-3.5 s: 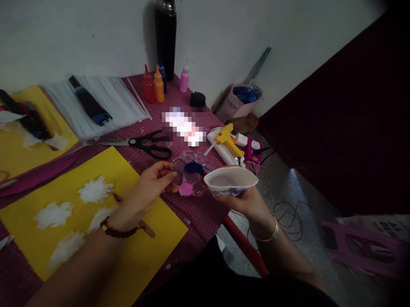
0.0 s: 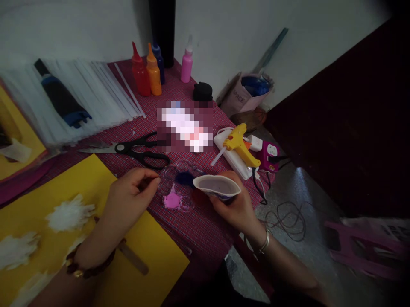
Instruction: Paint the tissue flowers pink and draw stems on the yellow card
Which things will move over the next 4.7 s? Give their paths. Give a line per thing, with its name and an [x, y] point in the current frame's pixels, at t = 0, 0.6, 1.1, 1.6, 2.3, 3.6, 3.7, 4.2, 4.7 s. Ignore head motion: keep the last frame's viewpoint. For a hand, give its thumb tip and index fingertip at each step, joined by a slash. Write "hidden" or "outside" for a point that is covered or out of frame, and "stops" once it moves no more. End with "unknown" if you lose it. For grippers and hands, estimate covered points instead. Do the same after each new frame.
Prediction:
white paper cup with blue print: [217, 187] [214, 184] [211, 184] [213, 182] [253, 148] [38, 109] outside [48, 125] [138, 110]
pink paint bottle: [186, 65] [186, 65] [186, 65] [186, 65] [186, 65] [181, 63] [176, 60] [163, 55] [163, 55]
left hand: [160, 179]/[159, 179] [158, 178]/[159, 180] [157, 179]/[159, 180] [157, 179]/[160, 180] [171, 174]/[166, 157] [91, 125]/[60, 100] [56, 131]/[27, 109] [93, 140]/[69, 118] [168, 131]/[146, 107]
right hand: [213, 194]/[215, 182] [212, 191]/[212, 179] [212, 191]/[209, 178] [211, 191]/[211, 178] [238, 174]/[227, 126] [177, 57]/[181, 54] [173, 57]/[177, 54] [158, 44]/[162, 40] [139, 132]/[119, 95]

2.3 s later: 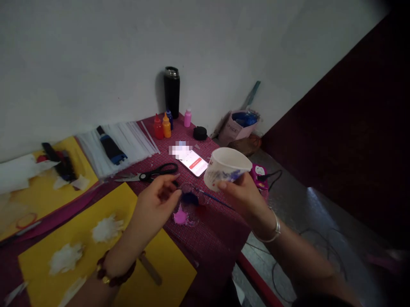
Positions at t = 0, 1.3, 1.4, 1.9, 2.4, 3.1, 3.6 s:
white paper cup with blue print: [226, 169] [115, 157] [92, 165] [116, 165] [162, 152] [186, 115] [186, 124]
pink paint bottle: [188, 118] [185, 117] [182, 116] [174, 115] stops
left hand: [181, 190]/[178, 180] [137, 162]/[120, 150] [119, 167]/[103, 156] [135, 171]/[122, 159] [178, 162]/[164, 148] [89, 174]/[36, 157] outside
right hand: [217, 182]/[214, 157] [183, 115]/[185, 112] [180, 115]/[182, 112] [172, 112]/[174, 109] [162, 164]/[152, 145] [183, 113]/[186, 109] [189, 109]/[192, 99]

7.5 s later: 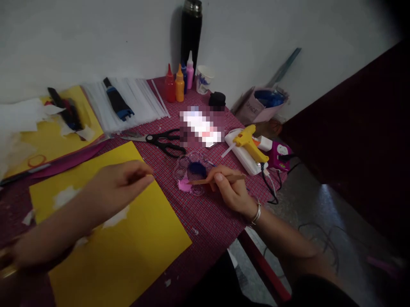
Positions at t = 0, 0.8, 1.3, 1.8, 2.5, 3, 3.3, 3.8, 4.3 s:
wooden stick: [218, 179] [215, 181] [215, 180] [211, 182] [215, 180] [212, 182] [212, 180] [212, 180] [210, 182]
left hand: [153, 176]/[149, 175] [176, 168]/[173, 171] stops
right hand: [215, 175]/[206, 184] [205, 179]/[200, 187] [209, 176]/[201, 185] [206, 179]/[200, 189] [207, 177]/[203, 187] [204, 180]/[200, 188] [204, 178]/[201, 188] [205, 177]/[201, 185] [202, 181]/[198, 188]

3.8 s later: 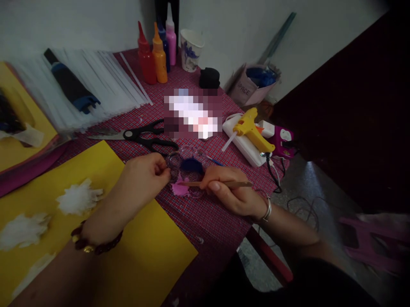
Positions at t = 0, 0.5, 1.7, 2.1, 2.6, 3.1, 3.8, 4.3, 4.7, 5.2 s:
wooden stick: [216, 184] [213, 186] [218, 188] [217, 189] [217, 186] [217, 186] [239, 188] [250, 183] [247, 186] [243, 186]
right hand: [209, 184]/[203, 193] [205, 189]/[200, 197] [209, 188]/[206, 199] [209, 192]/[207, 202] [211, 189]/[206, 197] [204, 187]/[201, 194] [237, 189]/[231, 193] [239, 183]/[234, 190] [237, 184]/[232, 193] [236, 186]/[231, 195]

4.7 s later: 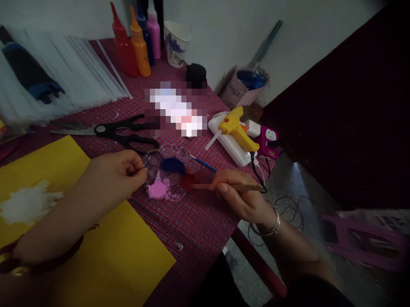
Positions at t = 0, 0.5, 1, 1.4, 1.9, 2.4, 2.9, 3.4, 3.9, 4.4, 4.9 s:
wooden stick: [227, 187] [223, 187] [227, 182] [220, 184] [216, 169] [220, 175] [228, 174] [221, 168] [204, 165] [200, 164] [207, 161]
right hand: [217, 185]/[212, 194] [215, 187]/[210, 197] [215, 183]/[212, 192] [205, 186]/[207, 195] [199, 173]/[202, 183] [203, 178]/[202, 187] [220, 172]/[215, 183] [216, 165]/[208, 174] [195, 164]/[189, 172] [193, 163]/[189, 171] [197, 159]/[193, 170]

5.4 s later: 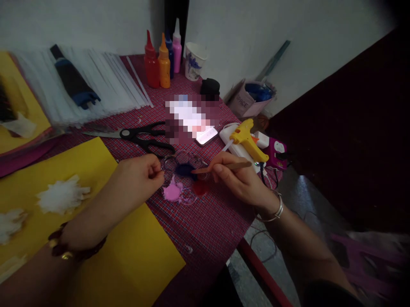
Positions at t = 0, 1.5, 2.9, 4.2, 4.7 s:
right hand: [211, 167]/[206, 177] [207, 173]/[202, 179] [214, 180]/[209, 183] [211, 175]/[207, 182] [214, 174]/[210, 182]

